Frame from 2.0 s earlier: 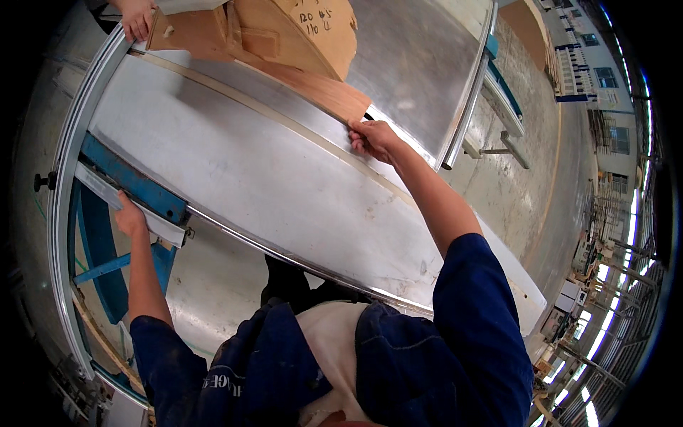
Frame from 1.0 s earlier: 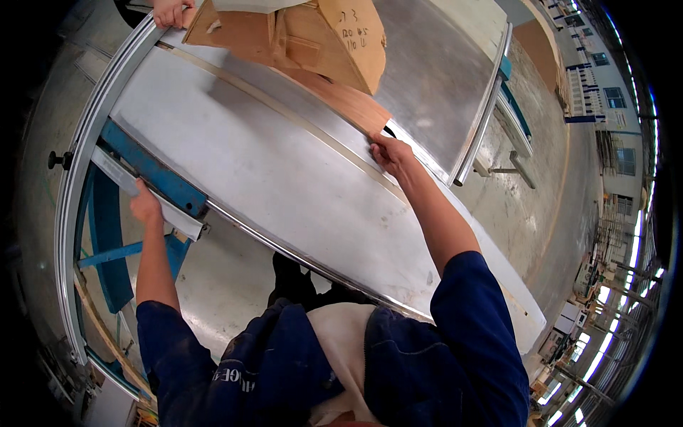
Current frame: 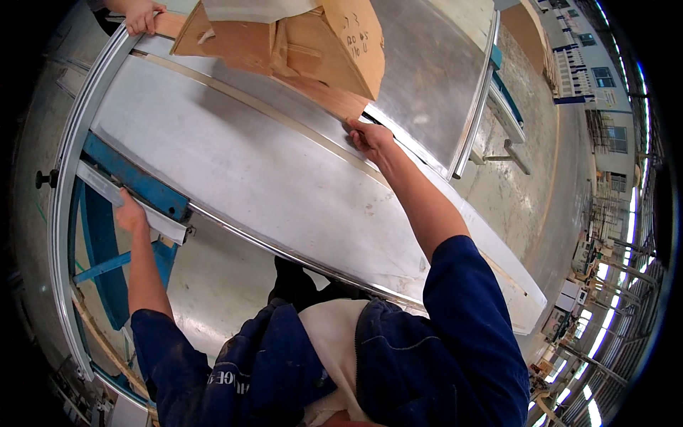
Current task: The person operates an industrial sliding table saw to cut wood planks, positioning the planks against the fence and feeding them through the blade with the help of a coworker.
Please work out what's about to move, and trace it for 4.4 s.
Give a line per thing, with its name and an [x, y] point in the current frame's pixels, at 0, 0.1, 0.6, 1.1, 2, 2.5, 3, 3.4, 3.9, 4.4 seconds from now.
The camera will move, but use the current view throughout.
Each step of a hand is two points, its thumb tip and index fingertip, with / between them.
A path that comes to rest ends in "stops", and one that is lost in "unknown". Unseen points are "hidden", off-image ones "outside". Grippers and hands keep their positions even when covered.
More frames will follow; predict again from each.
reddish wood plank: [284, 79] [285, 80] [199, 32] [202, 36] outside stops
sliding saw table with fence and blue frame: [243, 171] [244, 171] [246, 173] [244, 173] [232, 165] [246, 160] [223, 140] [190, 154] [193, 126] [194, 129]
left hand: [123, 186]/[126, 207] [122, 186]/[125, 207] [123, 186]/[125, 207] [123, 185]/[126, 207] [161, 198]/[124, 197] [193, 290]/[140, 277] [204, 330]/[183, 328] [134, 271]/[99, 262] [171, 241]/[139, 225] [173, 250]/[141, 226]
right hand: [347, 121]/[354, 125] [347, 121]/[354, 125] [350, 119]/[351, 121] [349, 117]/[353, 121] [324, 243]/[334, 244] [310, 237]/[316, 233] [310, 222]/[315, 219] [229, 135]/[229, 130] [150, 83]/[165, 48] [126, 88]/[125, 63]

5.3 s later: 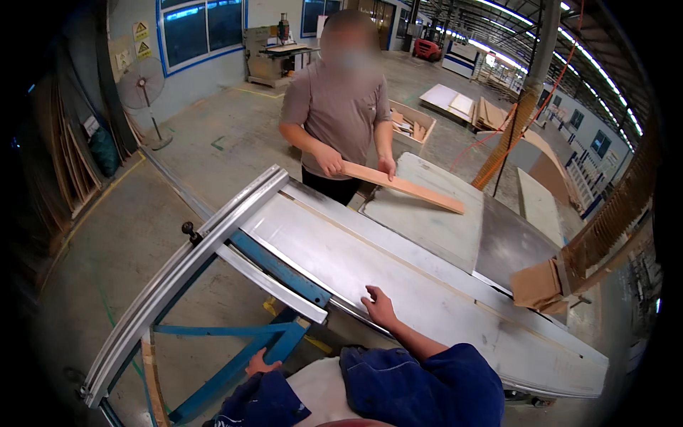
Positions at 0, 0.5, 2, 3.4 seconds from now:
sliding saw table with fence and blue frame: [368, 272] [354, 273] [348, 266] [345, 244]
left hand: [283, 362]/[264, 347] [276, 361]/[261, 347] [314, 379]/[363, 350] [286, 351]/[265, 341]
right hand: [365, 295]/[367, 287] [398, 238]/[369, 233] [350, 290]/[351, 289] [371, 275]/[370, 270]

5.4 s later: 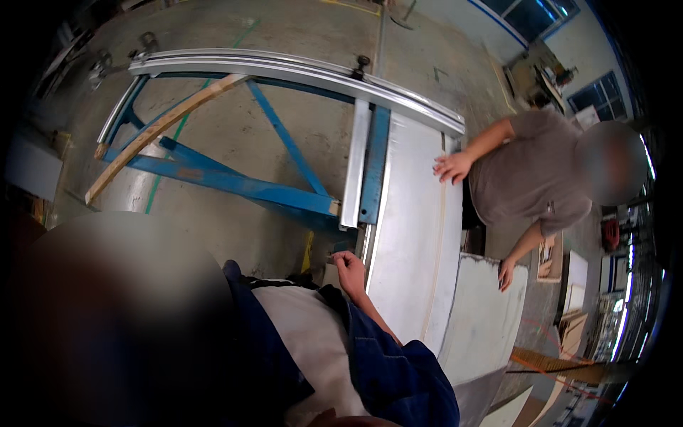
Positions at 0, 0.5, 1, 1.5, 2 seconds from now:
right hand: [337, 256]/[334, 258] [298, 268]/[302, 270] [300, 257]/[304, 260] [197, 213]/[202, 213] [86, 216]/[90, 216]

